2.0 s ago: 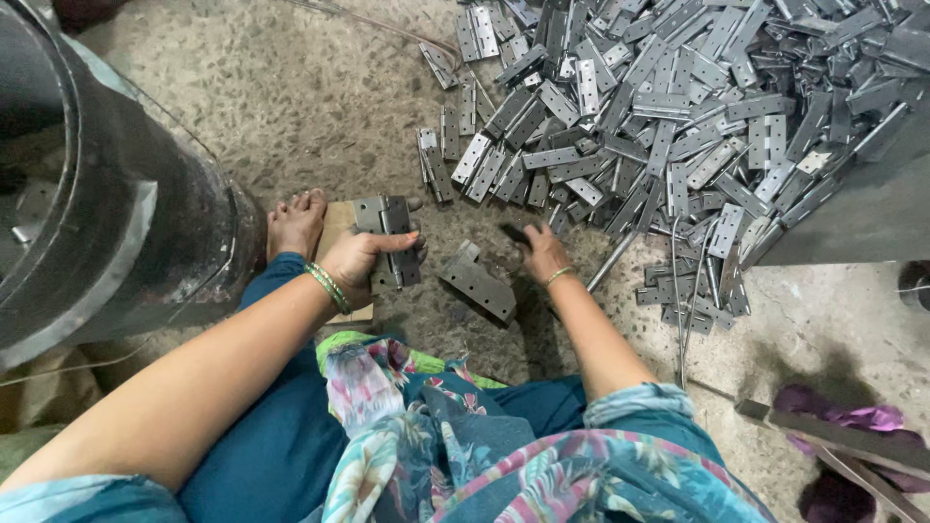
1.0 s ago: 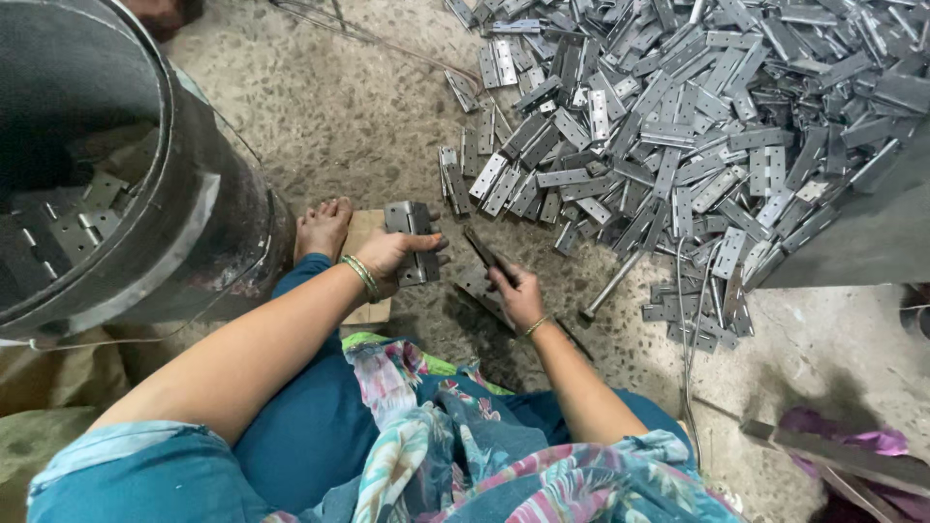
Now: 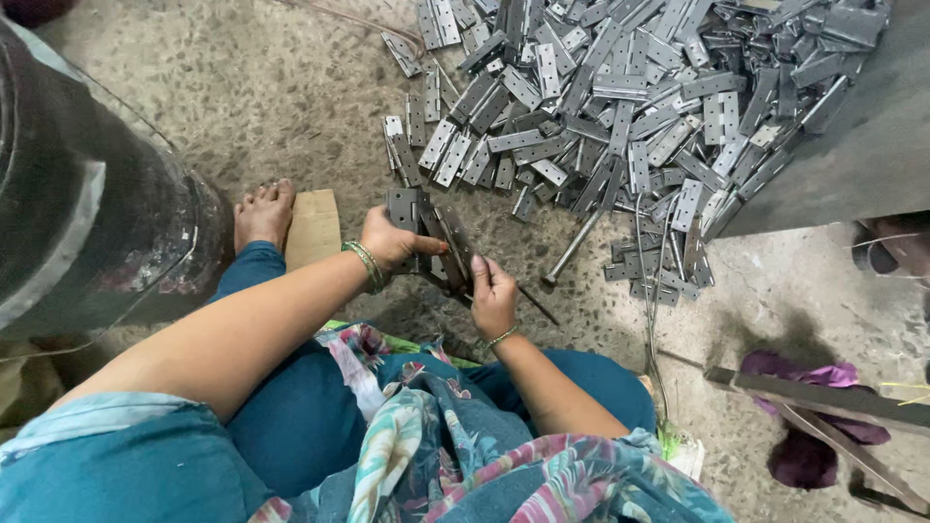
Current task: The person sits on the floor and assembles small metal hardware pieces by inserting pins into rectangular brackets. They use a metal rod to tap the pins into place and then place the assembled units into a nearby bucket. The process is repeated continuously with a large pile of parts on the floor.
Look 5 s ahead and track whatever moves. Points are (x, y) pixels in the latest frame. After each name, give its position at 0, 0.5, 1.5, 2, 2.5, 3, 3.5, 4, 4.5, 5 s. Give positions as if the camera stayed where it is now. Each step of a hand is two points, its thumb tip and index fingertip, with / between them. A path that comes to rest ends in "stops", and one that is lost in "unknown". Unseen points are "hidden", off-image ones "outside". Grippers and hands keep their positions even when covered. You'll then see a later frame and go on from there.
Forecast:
stack of metal hinges: (408, 222) (413, 217) (386, 209) (362, 220) (380, 213) (384, 221) (380, 220) (382, 223) (385, 226) (381, 230)
steel hinge: (623, 270) (623, 270) (624, 274) (637, 268) (576, 260) (486, 258) (473, 284) (465, 267) (465, 285) (451, 253)
left hand: (442, 245)/(424, 218) (441, 247)/(432, 215) (385, 208)/(412, 186) (374, 214)/(385, 193) (395, 194)/(406, 195) (400, 209)/(407, 205) (398, 207)/(403, 208) (398, 207)/(403, 205) (397, 207)/(404, 207) (416, 245)/(416, 237)
right hand: (474, 260)/(468, 258) (486, 254)/(471, 253) (612, 296)/(615, 271) (624, 287)/(624, 265) (579, 240)/(575, 245) (491, 269)/(482, 271) (476, 282)/(469, 291) (471, 292)/(458, 297) (460, 296)/(451, 302) (460, 285)/(453, 278)

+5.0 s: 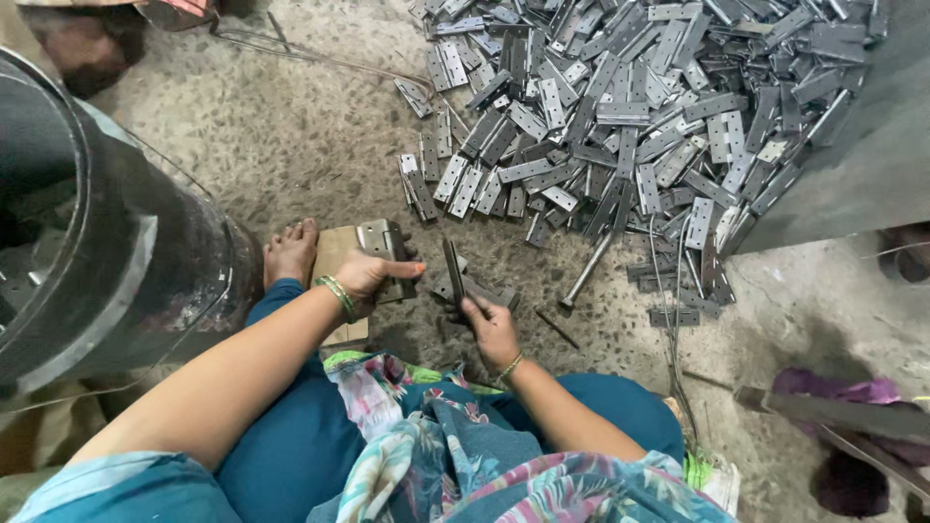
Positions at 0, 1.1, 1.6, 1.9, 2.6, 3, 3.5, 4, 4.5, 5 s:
stack of metal hinges: (385, 257) (409, 272) (425, 266) (426, 265) (416, 260) (408, 237) (405, 253) (387, 253) (353, 256) (362, 242)
steel hinge: (453, 276) (443, 278) (459, 281) (467, 286) (456, 282) (469, 262) (436, 245) hidden hidden hidden
left hand: (419, 270)/(419, 262) (413, 235)/(433, 242) (460, 285)/(441, 261) (455, 285)/(437, 270) (440, 282)/(432, 262) (429, 263)/(421, 234) (396, 215)/(426, 233) (387, 222)/(410, 234) (341, 212)/(373, 228) (351, 206)/(377, 220)
right hand: (466, 307)/(459, 300) (462, 295)/(458, 285) (475, 292)/(471, 287) (471, 274)/(473, 273) (475, 293)/(469, 284) (484, 283)/(481, 271) (439, 287)/(447, 260) (602, 273)/(604, 266) (649, 330)/(662, 316) (673, 319)/(676, 302)

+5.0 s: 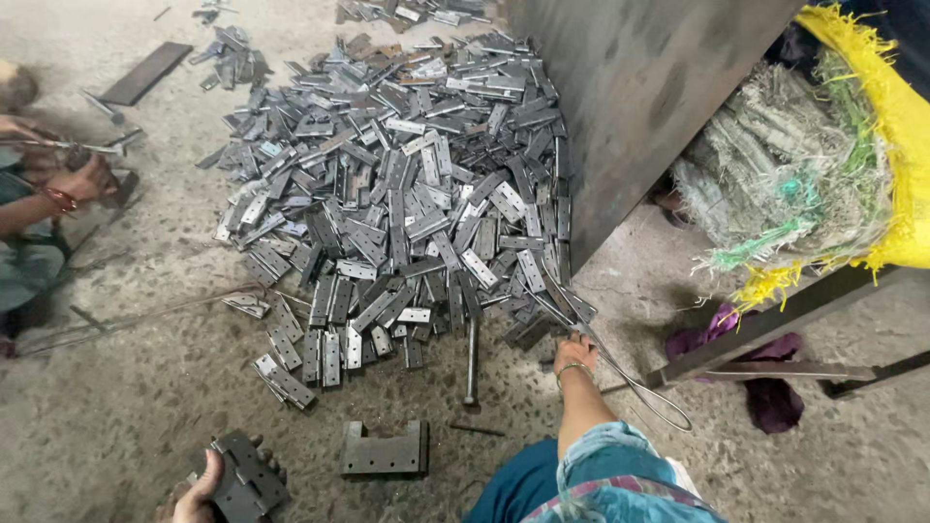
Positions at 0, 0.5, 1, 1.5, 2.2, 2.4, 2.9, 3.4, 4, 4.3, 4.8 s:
stack of metal hinges: (243, 477) (257, 464) (246, 469) (244, 476) (240, 471) (243, 464) (241, 463) (291, 457) (294, 447) (297, 436) (301, 445)
steel hinge: (561, 357) (428, 346) (366, 424) (381, 453) (371, 445) (380, 458) (372, 437) (328, 450) (326, 462) (335, 450) (342, 441)
left hand: (211, 450)/(251, 443) (211, 436)/(261, 425) (192, 441)/(248, 430) (190, 447)/(245, 435) (229, 451)/(256, 437) (242, 451)/(257, 438) (251, 448)/(264, 443) (304, 444)/(311, 439) (327, 448)/(310, 438) (326, 438)/(311, 419) (328, 440)/(307, 422)
right hand: (565, 354)/(560, 339) (425, 352)/(431, 345) (379, 438)/(374, 439) (379, 445)/(377, 456) (378, 447)/(376, 456) (375, 457)/(375, 473) (378, 448)/(380, 464) (356, 462)/(346, 456) (356, 471)/(349, 454) (365, 445)/(359, 431) (377, 433)/(365, 438)

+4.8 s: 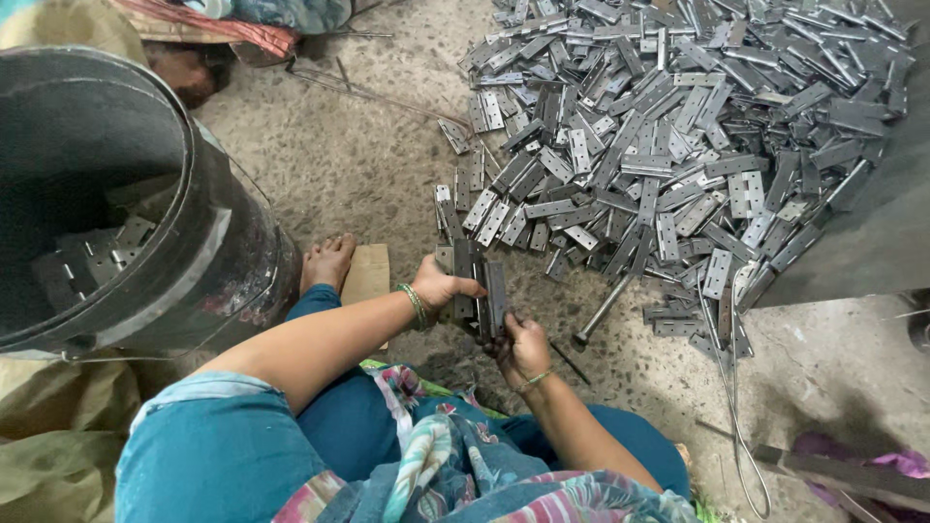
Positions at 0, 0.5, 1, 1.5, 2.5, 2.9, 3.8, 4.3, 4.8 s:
stack of metal hinges: (456, 278) (458, 268) (443, 275) (407, 270) (424, 266) (422, 264) (415, 253) (411, 246) (412, 255)
steel hinge: (491, 298) (506, 287) (472, 278) hidden hidden hidden hidden hidden hidden
steel hinge: (673, 328) (673, 328) (673, 328) (665, 333) (582, 312) (499, 346) (504, 331) (499, 306) (507, 321)
left hand: (479, 289)/(468, 264) (467, 270)/(472, 253) (452, 282)/(461, 279) (409, 267)/(422, 251) (424, 256)/(433, 256) (420, 247)/(434, 248) (426, 246)/(430, 242) (418, 236)/(424, 234) (418, 238)/(424, 236)
right hand: (508, 312)/(496, 308) (538, 303)/(529, 299) (468, 323)/(475, 302) (655, 343)/(668, 318) (582, 288)/(584, 290) (505, 322)/(498, 321) (501, 323)/(494, 327) stops

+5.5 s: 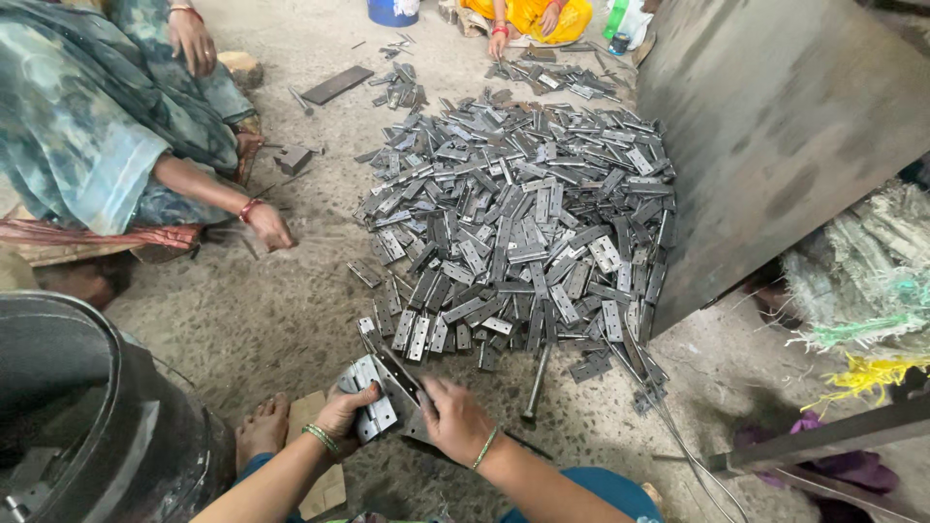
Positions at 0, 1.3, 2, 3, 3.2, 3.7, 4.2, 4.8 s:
stack of metal hinges: (368, 397) (372, 393) (393, 388) (449, 423) (453, 426) (456, 420) stops
steel hinge: (398, 373) (424, 382) (423, 374) hidden hidden hidden hidden hidden
metal rod with bolt head: (538, 382) (538, 382) (538, 382) (538, 382) (538, 382) (546, 372) (441, 404) (443, 390)
left hand: (377, 388)/(380, 377) (382, 383)/(383, 369) (420, 387)/(408, 364) (469, 425)/(440, 403) (469, 431)/(443, 409) (475, 429)/(447, 404) stops
right hand: (423, 399)/(422, 384) (456, 382)/(447, 382) (414, 400)/(416, 364) (474, 434)/(462, 398) (490, 423)/(475, 392) (540, 384)/(546, 392) (475, 437)/(487, 438) (478, 433)/(486, 437)

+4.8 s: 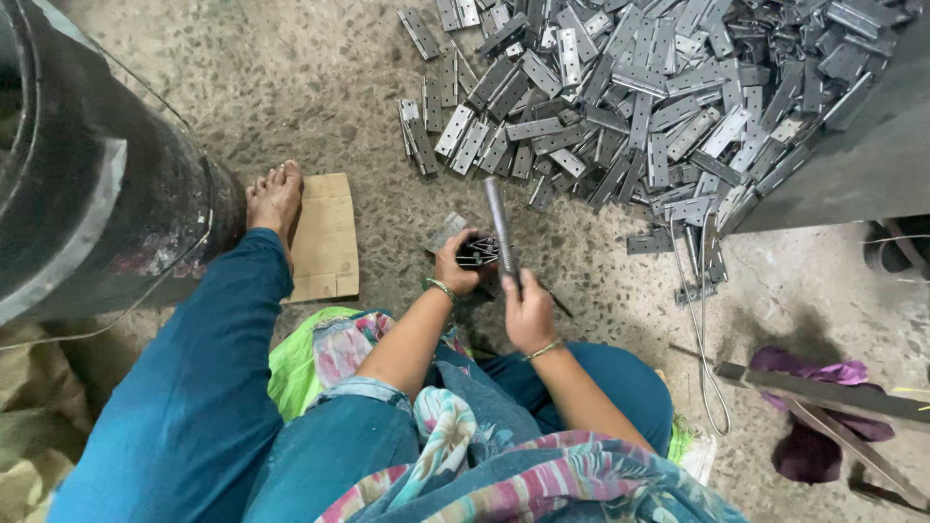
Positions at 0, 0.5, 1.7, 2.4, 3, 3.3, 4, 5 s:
stack of metal hinges: (478, 251) (481, 251) (485, 251) (481, 252) (456, 236) (460, 243) (463, 248) (418, 7)
metal rod with bolt head: (501, 232) (507, 234) (470, 253) (491, 243) (544, 223) (539, 219) (498, 237) (532, 243)
left hand: (494, 266)/(476, 233) (494, 264)/(476, 231) (489, 264)/(474, 232) (497, 266)/(479, 233) (476, 250)/(458, 221) (472, 260)/(456, 224) (473, 263)/(460, 231) (439, 38)/outside
right hand: (509, 281)/(515, 286) (507, 281)/(512, 279) (494, 287)/(506, 289) (512, 274)/(523, 280) (546, 256)/(539, 268) (541, 256)/(539, 267) (511, 266)/(521, 272) (539, 241)/(547, 234)

